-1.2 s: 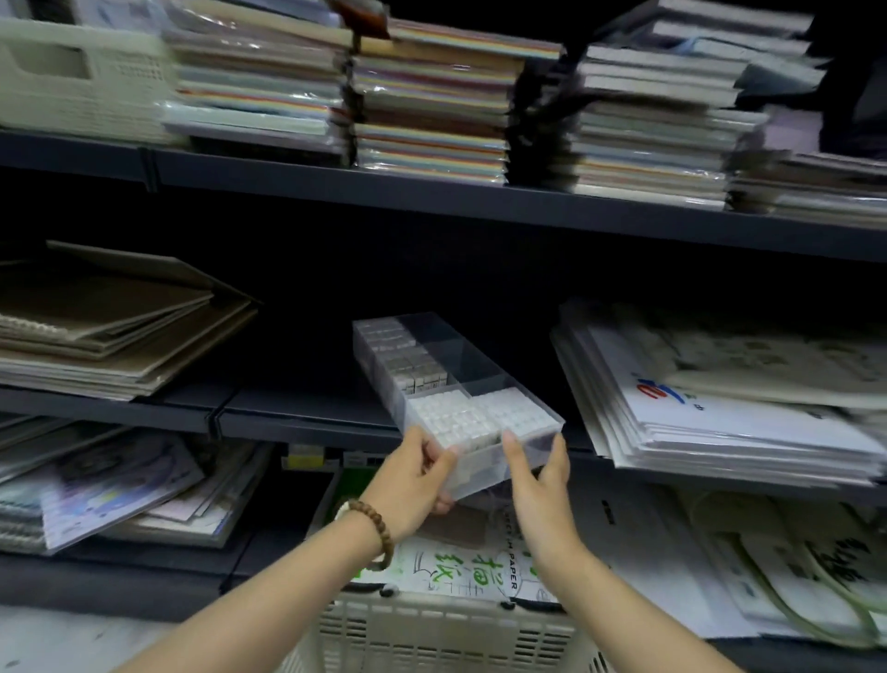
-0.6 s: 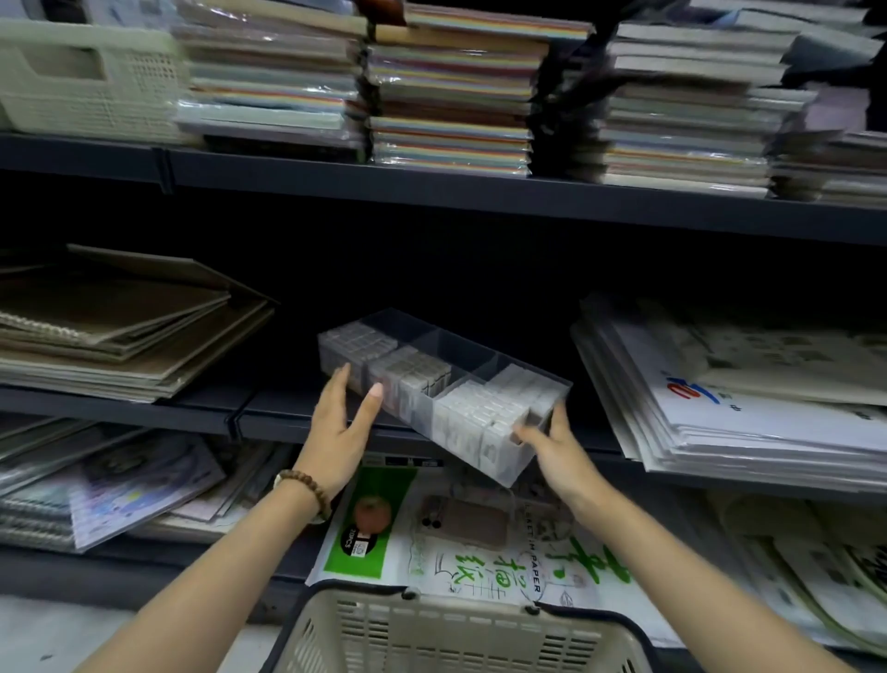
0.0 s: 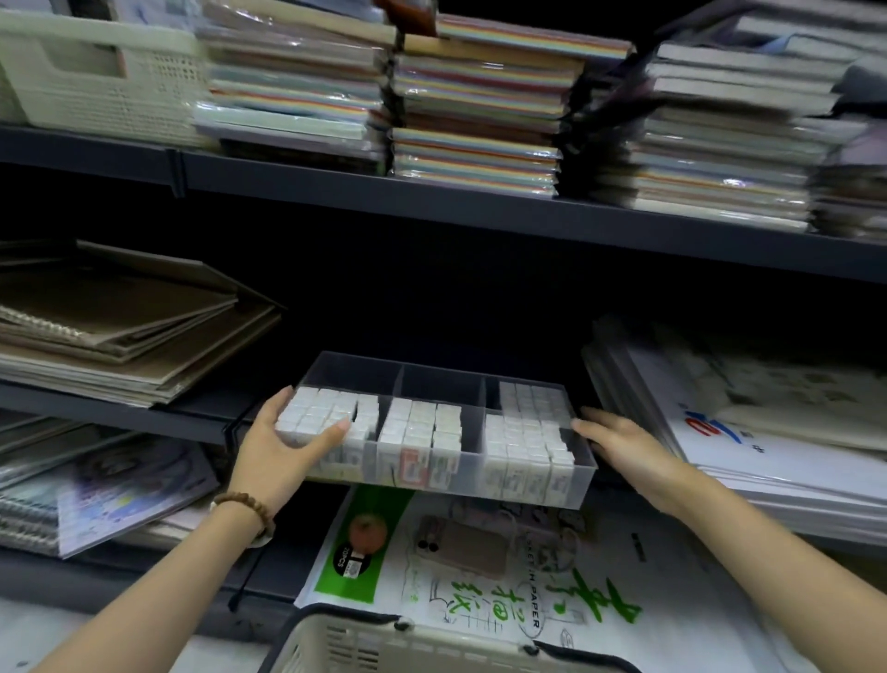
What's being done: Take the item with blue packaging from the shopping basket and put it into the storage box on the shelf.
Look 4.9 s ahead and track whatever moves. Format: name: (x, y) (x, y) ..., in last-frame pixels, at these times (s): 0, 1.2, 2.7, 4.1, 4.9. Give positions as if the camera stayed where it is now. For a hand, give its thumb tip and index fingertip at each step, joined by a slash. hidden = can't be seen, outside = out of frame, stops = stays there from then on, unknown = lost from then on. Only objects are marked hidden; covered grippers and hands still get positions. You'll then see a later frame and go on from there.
clear divided storage box of white erasers: (437, 433) (433, 435) (421, 438) (431, 440) (420, 442)
left hand: (344, 424)/(295, 383) (364, 453)/(294, 396) (363, 448)/(291, 394) (358, 449)/(368, 396) (333, 457)/(324, 404)
right hand: (566, 424)/(569, 407) (544, 431)/(556, 437) (425, 406)/(442, 426) (360, 391)/(392, 398) (340, 413)/(392, 404)

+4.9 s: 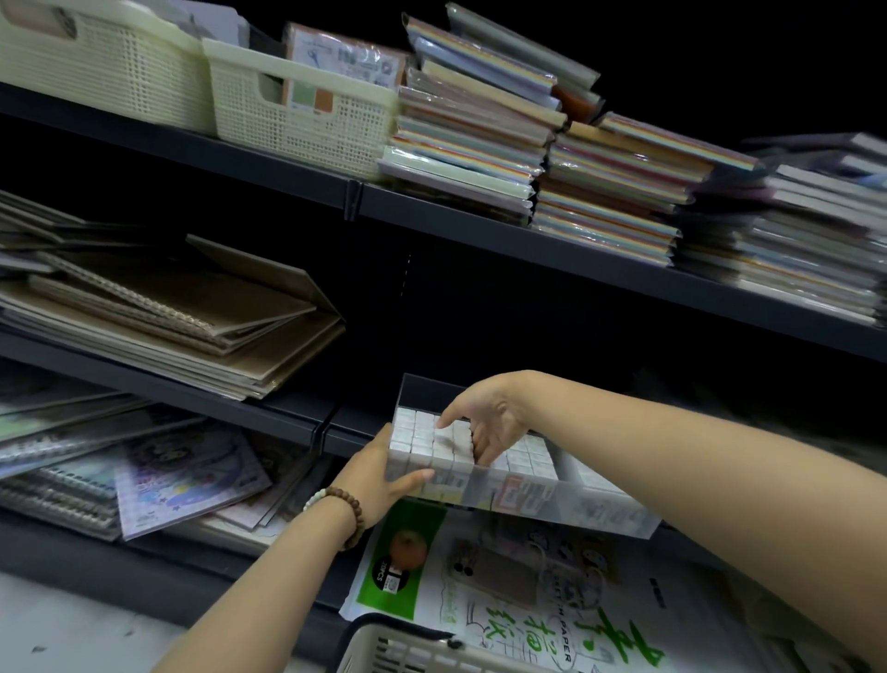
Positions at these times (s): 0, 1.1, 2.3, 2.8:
clear divided storage box of white erasers: (516, 465) (502, 459) (520, 456) (549, 445)
left hand: (436, 469)/(421, 418) (450, 452)/(399, 406) (448, 449)/(401, 410) (481, 438)/(429, 390)
right hand: (439, 429)/(472, 426) (421, 416)/(455, 415) (544, 426)/(545, 393) (635, 478)/(645, 457)

